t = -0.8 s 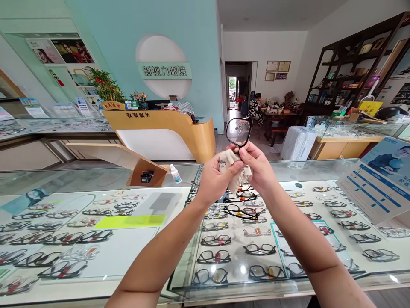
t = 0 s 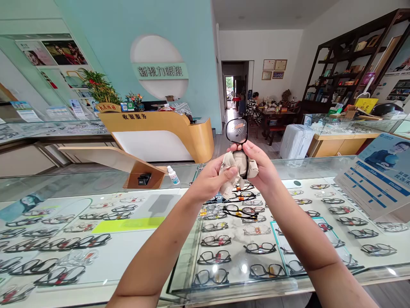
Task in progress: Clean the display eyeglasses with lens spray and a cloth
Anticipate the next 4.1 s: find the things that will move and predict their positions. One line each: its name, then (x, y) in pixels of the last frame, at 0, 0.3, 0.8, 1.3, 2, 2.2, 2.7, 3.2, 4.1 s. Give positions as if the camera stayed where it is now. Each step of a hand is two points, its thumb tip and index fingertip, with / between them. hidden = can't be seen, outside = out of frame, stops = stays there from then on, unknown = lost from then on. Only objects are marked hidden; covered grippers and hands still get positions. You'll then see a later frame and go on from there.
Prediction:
black-framed eyeglasses: (238, 146) (235, 147) (235, 149) (238, 147) (235, 146) (236, 146) (237, 147) (236, 160) (233, 164)
beige cleaning cloth: (236, 169) (232, 168) (234, 170) (237, 172) (235, 167) (234, 167) (235, 169) (213, 159) (218, 162)
left hand: (242, 169)/(241, 166) (245, 167)/(238, 161) (232, 156)/(236, 166) (248, 174)/(244, 165) (233, 157)/(236, 163) (244, 169)/(240, 159) (226, 153)/(236, 162) (203, 141)/(219, 150) (231, 160)/(225, 156)
right hand: (243, 144)/(241, 150) (237, 147)/(236, 151) (238, 149)/(236, 155) (243, 146)/(240, 151) (240, 144)/(238, 151) (240, 144)/(237, 151) (240, 147)/(238, 153) (238, 160)/(242, 166) (230, 164)/(229, 169)

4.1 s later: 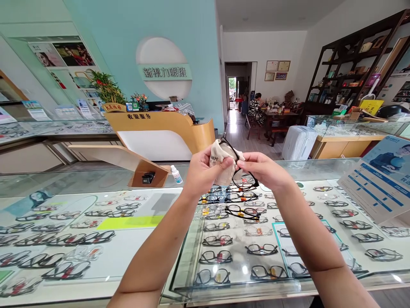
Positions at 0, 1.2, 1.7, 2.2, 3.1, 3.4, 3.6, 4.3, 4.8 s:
black-framed eyeglasses: (238, 164) (233, 173) (246, 166) (234, 165) (254, 150) (253, 158) (254, 162) (256, 171) (227, 136)
beige cleaning cloth: (222, 162) (222, 161) (228, 164) (218, 158) (205, 150) (195, 156) (201, 162) (213, 175) (186, 160)
left hand: (236, 160)/(230, 156) (223, 148)/(221, 162) (236, 164)/(233, 158) (210, 139)/(219, 148) (204, 145)/(206, 140) (217, 150)/(207, 166) (225, 158)/(220, 155) (241, 180)/(231, 149) (214, 152)/(190, 128)
right hand: (235, 164)/(234, 169) (228, 173)/(229, 178) (242, 162)/(242, 168) (232, 162)/(232, 168) (258, 142)/(254, 152) (255, 148)/(252, 159) (255, 153)/(254, 163) (259, 153)/(257, 174) (253, 155)/(262, 128)

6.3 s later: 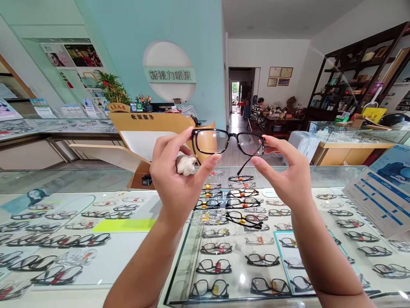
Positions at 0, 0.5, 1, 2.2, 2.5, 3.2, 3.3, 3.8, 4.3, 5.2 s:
black-framed eyeglasses: (229, 141) (234, 140) (238, 141) (230, 142) (233, 142) (233, 141) (233, 141) (237, 146) (242, 149) (237, 149)
beige cleaning cloth: (186, 164) (186, 159) (193, 159) (193, 165) (194, 164) (193, 159) (193, 158) (198, 163) (202, 168) (194, 166)
left hand: (219, 155)/(196, 129) (218, 154)/(200, 130) (222, 154)/(207, 131) (226, 162)/(192, 133) (226, 161)/(192, 133) (222, 152)/(201, 133) (222, 151)/(202, 132) (229, 163)/(200, 132) (234, 166)/(204, 136) (226, 164)/(201, 138)
right hand: (252, 159)/(259, 138) (255, 158)/(266, 136) (255, 158)/(273, 130) (255, 154)/(262, 130) (265, 150)/(267, 131) (271, 149)/(267, 140) (272, 150)/(267, 141) (280, 149)/(275, 140) (281, 140)/(273, 141) (273, 140)/(268, 144)

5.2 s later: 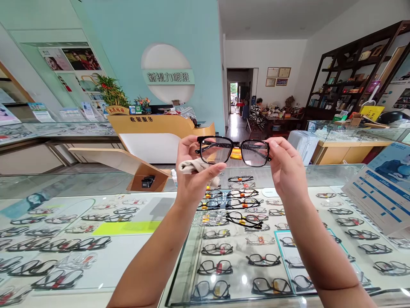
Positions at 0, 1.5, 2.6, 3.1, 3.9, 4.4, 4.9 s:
black-framed eyeglasses: (235, 150) (243, 158) (234, 154) (212, 183) stops
beige cleaning cloth: (193, 168) (221, 173) (164, 169) (103, 169) (93, 169) (108, 175) (123, 182)
clear-framed eyeglasses with red tag: (215, 174) (215, 174) (215, 174) (215, 174) (210, 177) (212, 173) (214, 160)
left hand: (224, 165)/(199, 140) (227, 150)/(229, 162) (178, 171)/(172, 178) (128, 171)/(125, 181) (115, 168)/(115, 181) (123, 176)/(125, 186) (148, 180)/(139, 194)
right hand: (271, 141)/(266, 145) (241, 173)/(236, 167) (231, 168)/(234, 167) (213, 180)/(215, 179) (205, 181)/(211, 182) (210, 173)/(214, 174) (214, 163)/(215, 166)

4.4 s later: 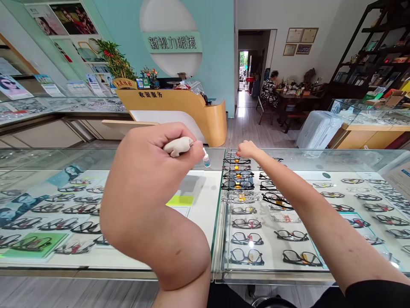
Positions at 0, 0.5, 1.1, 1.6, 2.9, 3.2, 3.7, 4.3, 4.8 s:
beige cleaning cloth: (179, 146) (202, 155) (277, 151) (272, 159) (273, 141) (274, 141) (271, 140) (262, 136) (256, 131)
clear-framed eyeglasses with red tag: (234, 153) (240, 139) (290, 123) (281, 128) (295, 133) (294, 137) (295, 136) (289, 137) (296, 140)
left hand: (195, 148)/(195, 160) (228, 154)/(217, 169) (297, 154)/(276, 161) (289, 131)/(285, 142) (297, 143)/(285, 143) (302, 144)/(286, 142) (298, 141)/(286, 137) (275, 133)/(273, 133) (259, 123)/(264, 117)
right hand: (236, 153)/(240, 154) (247, 142)/(245, 145) (309, 135)/(296, 134) (310, 139)/(292, 136) (312, 133)/(302, 140) (310, 135)/(306, 143) (313, 135)/(308, 142) (306, 136)/(304, 144) (314, 136)/(312, 144)

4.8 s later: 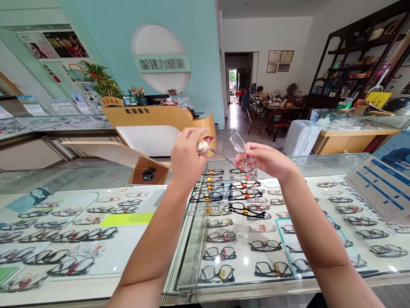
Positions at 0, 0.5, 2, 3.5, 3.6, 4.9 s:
beige cleaning cloth: (202, 147) (237, 173) (188, 169) hidden hidden (174, 176)
clear-framed eyeglasses with red tag: (241, 153) (255, 139) (277, 165) (243, 192) (243, 193) (259, 178)
small white spray bottle: (176, 170) (176, 170) (194, 166) (222, 193) (222, 193) (174, 171)
left hand: (204, 140)/(210, 134) (247, 164)/(246, 160) (203, 163)/(201, 165) (226, 181)/(224, 192) (229, 183)/(225, 192) (183, 168)/(180, 170)
right hand: (245, 151)/(250, 156) (261, 135)/(259, 142) (281, 170)/(282, 173) (244, 195)/(248, 196) (242, 197)/(247, 198) (258, 179)/(261, 184)

